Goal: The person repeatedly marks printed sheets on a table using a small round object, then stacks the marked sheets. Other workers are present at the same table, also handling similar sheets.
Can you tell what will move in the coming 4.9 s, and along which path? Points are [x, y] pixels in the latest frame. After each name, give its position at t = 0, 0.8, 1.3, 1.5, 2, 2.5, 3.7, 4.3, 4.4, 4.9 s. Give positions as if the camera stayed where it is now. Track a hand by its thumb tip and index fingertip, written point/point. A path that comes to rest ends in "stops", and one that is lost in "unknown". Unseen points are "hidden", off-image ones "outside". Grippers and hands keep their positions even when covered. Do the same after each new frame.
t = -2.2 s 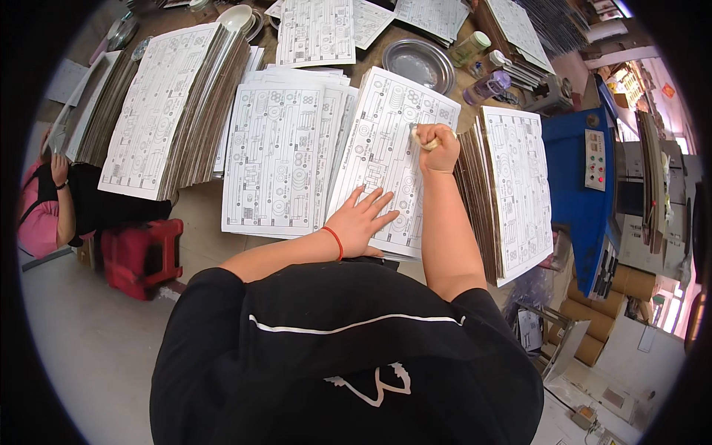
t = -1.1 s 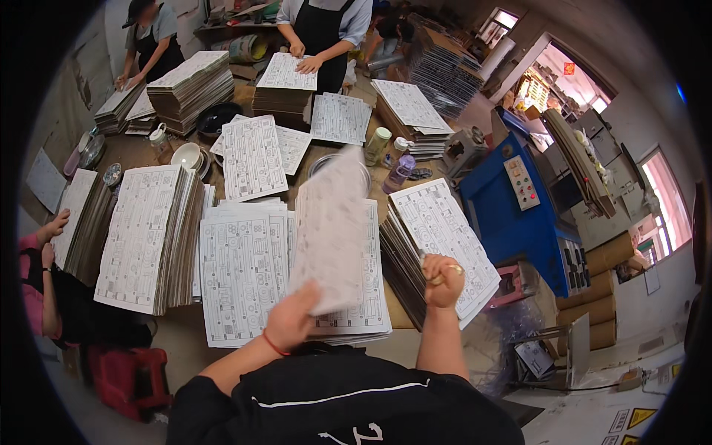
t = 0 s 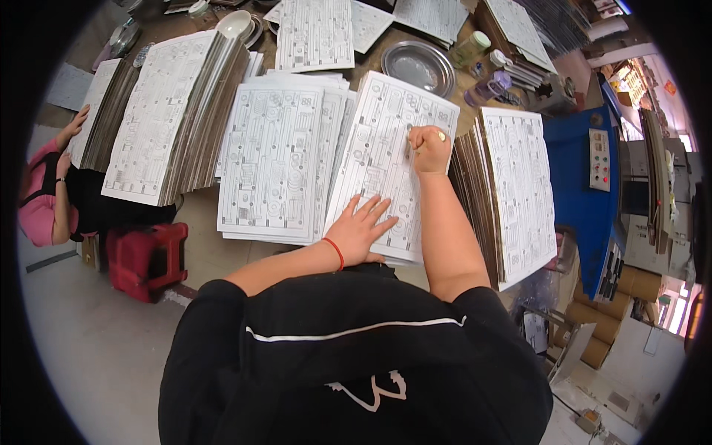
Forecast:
small cream-handled marking tool: [427, 135] [500, 224] [459, 226] [433, 211] [417, 198] [416, 197] [415, 196] [406, 197] [401, 198] [377, 207]
white printed sheet: [394, 165] [407, 143] [265, 154] [279, 154] stops
left hand: [384, 258]/[396, 217] [343, 212]/[370, 197] [251, 225]/[256, 208] [289, 205]/[298, 182] [369, 253]/[387, 214] [368, 252]/[387, 215] [365, 248]/[385, 211] [363, 245]/[382, 208] [363, 245]/[379, 206] [361, 241]/[376, 204]
right hand: [423, 136]/[420, 147] [487, 217]/[477, 224] [444, 225]/[436, 232] [420, 211]/[413, 218] [407, 202]/[404, 213] [408, 198]/[401, 206] [404, 199]/[397, 208] [393, 202]/[389, 206] [389, 204]/[387, 206] [366, 215]/[371, 215]

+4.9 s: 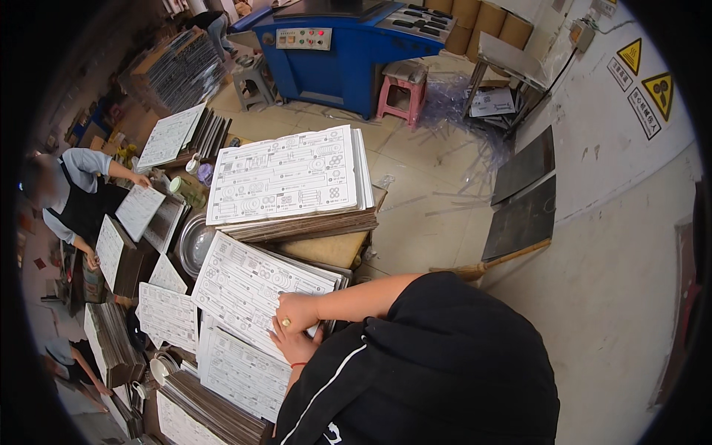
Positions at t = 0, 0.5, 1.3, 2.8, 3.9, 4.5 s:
small cream-handled marking tool: [285, 318] [292, 319] [295, 316] [264, 264] [237, 274] [246, 247]
white printed sheet: [256, 291] [256, 291] [256, 291] [258, 299] [251, 384] [251, 384]
left hand: [320, 329]/[290, 312] [316, 330]/[285, 311] [325, 327]/[294, 310] [320, 330]/[305, 310] [330, 328]/[292, 304] [299, 345]/[277, 330]
right hand: [289, 329]/[292, 323] [298, 332]/[299, 323] [299, 330]/[300, 321] [259, 256]/[263, 263] [238, 279]/[244, 283] [239, 236]/[246, 246]

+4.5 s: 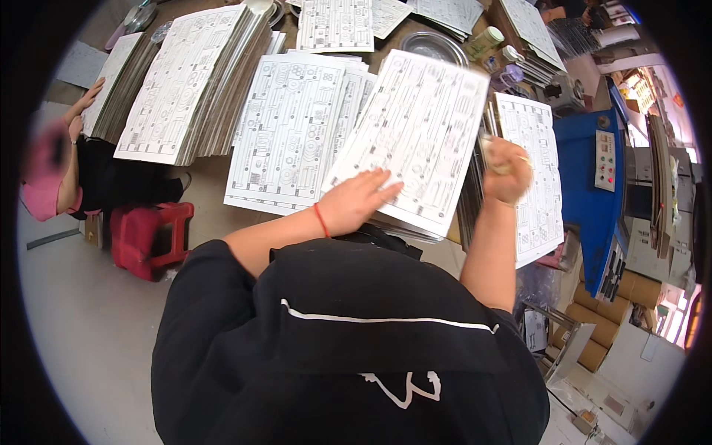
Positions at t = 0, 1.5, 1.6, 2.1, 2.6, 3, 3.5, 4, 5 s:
small cream-handled marking tool: [497, 159] [443, 155] [476, 162] [479, 187] [437, 124] [429, 167] [478, 185] [478, 206] [425, 206]
white printed sheet: [414, 139] [287, 130] [287, 130] hidden hidden hidden hidden hidden hidden
white printed sheet: hidden [410, 139] [410, 136] [288, 135] [292, 133] [292, 133] [292, 133] hidden hidden
white printed sheet: hidden hidden hidden [408, 143] [408, 143] [408, 143] [408, 148] [304, 120] [288, 131]
left hand: [372, 207]/[393, 183] [394, 225]/[404, 187] [387, 215]/[399, 184] [272, 208]/[286, 188] [392, 233]/[409, 190] [390, 229]/[407, 189] [385, 227]/[399, 206] [268, 191]/[281, 177] [385, 236]/[406, 212]
right hand: [511, 155]/[499, 160] [448, 148]/[442, 155] [489, 159]/[479, 163] [501, 188]/[489, 194] [449, 117]/[445, 126] [423, 163]/[421, 172] [493, 183]/[486, 191] [488, 190]/[482, 203] [411, 202]/[410, 201]

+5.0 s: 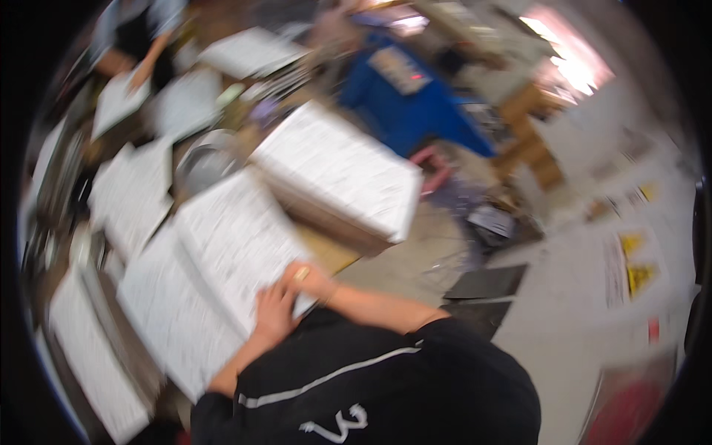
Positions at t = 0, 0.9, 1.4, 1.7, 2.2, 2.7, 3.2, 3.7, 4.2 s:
small cream-handled marking tool: [300, 274] [247, 224] [288, 223] [321, 213] [299, 238] [303, 238] [290, 241] [250, 216] [268, 241]
white printed sheet: [243, 243] [243, 243] [239, 252] [168, 272] [167, 313] [184, 318] [182, 304] [183, 295] [183, 295]
left hand: [303, 315]/[297, 287] [311, 308]/[298, 270] [303, 300]/[293, 272] [208, 339]/[188, 319] [217, 362]/[206, 346] [198, 361]/[191, 366] [207, 321]/[184, 309] [302, 312]/[279, 274] [303, 311]/[280, 276]
right hand: [288, 283]/[288, 282] [245, 233]/[250, 239] [285, 213]/[282, 223] [333, 200]/[332, 212] [301, 229]/[303, 237] [301, 231]/[303, 240] [289, 234]/[294, 243] [247, 206]/[249, 217] [264, 251]/[269, 258]

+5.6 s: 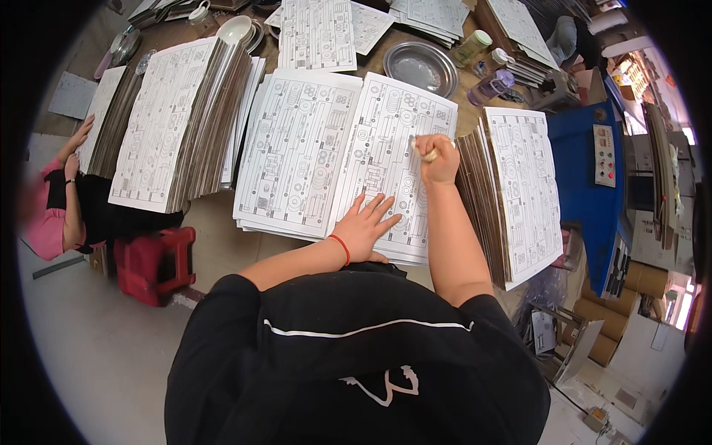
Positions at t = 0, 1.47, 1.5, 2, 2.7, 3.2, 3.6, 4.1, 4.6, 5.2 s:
small cream-handled marking tool: [427, 151] [432, 226] [431, 228] [423, 227] [420, 234] [425, 157] [418, 162] [432, 206] [440, 235] [415, 243]
white printed sheet: [395, 165] [392, 168] [393, 170] [393, 166] [280, 155] stops
left hand: [386, 259]/[399, 214] [346, 213]/[337, 203] [346, 211]/[338, 203] [334, 208]/[330, 209] [238, 195]/[227, 189] [374, 260]/[392, 216] [372, 261]/[390, 219] [347, 197]/[332, 186] [338, 193]/[332, 193] [342, 193]/[338, 195]
right hand: [435, 141]/[431, 151] [419, 224]/[416, 231] [419, 223]/[416, 230] [412, 226]/[412, 228] [411, 233]/[413, 235] [427, 149]/[423, 156] [405, 167]/[404, 175] [425, 204]/[421, 214] [431, 235]/[431, 238] [409, 246]/[418, 238]

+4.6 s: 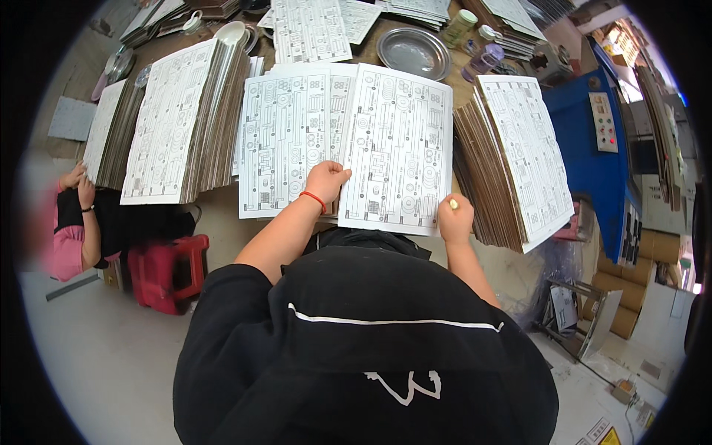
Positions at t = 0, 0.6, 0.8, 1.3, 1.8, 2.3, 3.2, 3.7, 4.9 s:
small cream-handled marking tool: [453, 204] [429, 215] [424, 218] [429, 218] [427, 218] [452, 194] [425, 122] [444, 152] [427, 121]
white printed sheet: [397, 148] [402, 151] [401, 151] [384, 149] [282, 146] [290, 144] [290, 144] [290, 144] hidden
white printed sheet: hidden hidden hidden hidden [398, 150] [398, 150] [398, 150] [396, 149] [286, 145]
left hand: [348, 173]/[342, 174] [353, 172]/[348, 176] [352, 172]/[348, 177] [330, 168]/[325, 169] [237, 170]/[231, 169] [375, 172]/[356, 140] [396, 237]/[416, 196] [392, 228]/[411, 196] [392, 238]/[408, 190]
right hand: [444, 204]/[444, 208] [423, 218]/[431, 210] [419, 223]/[427, 216] [424, 222]/[429, 216] [423, 223]/[428, 214] [440, 200]/[437, 200] [418, 126]/[416, 136] [446, 144]/[440, 150] [420, 120]/[418, 130]

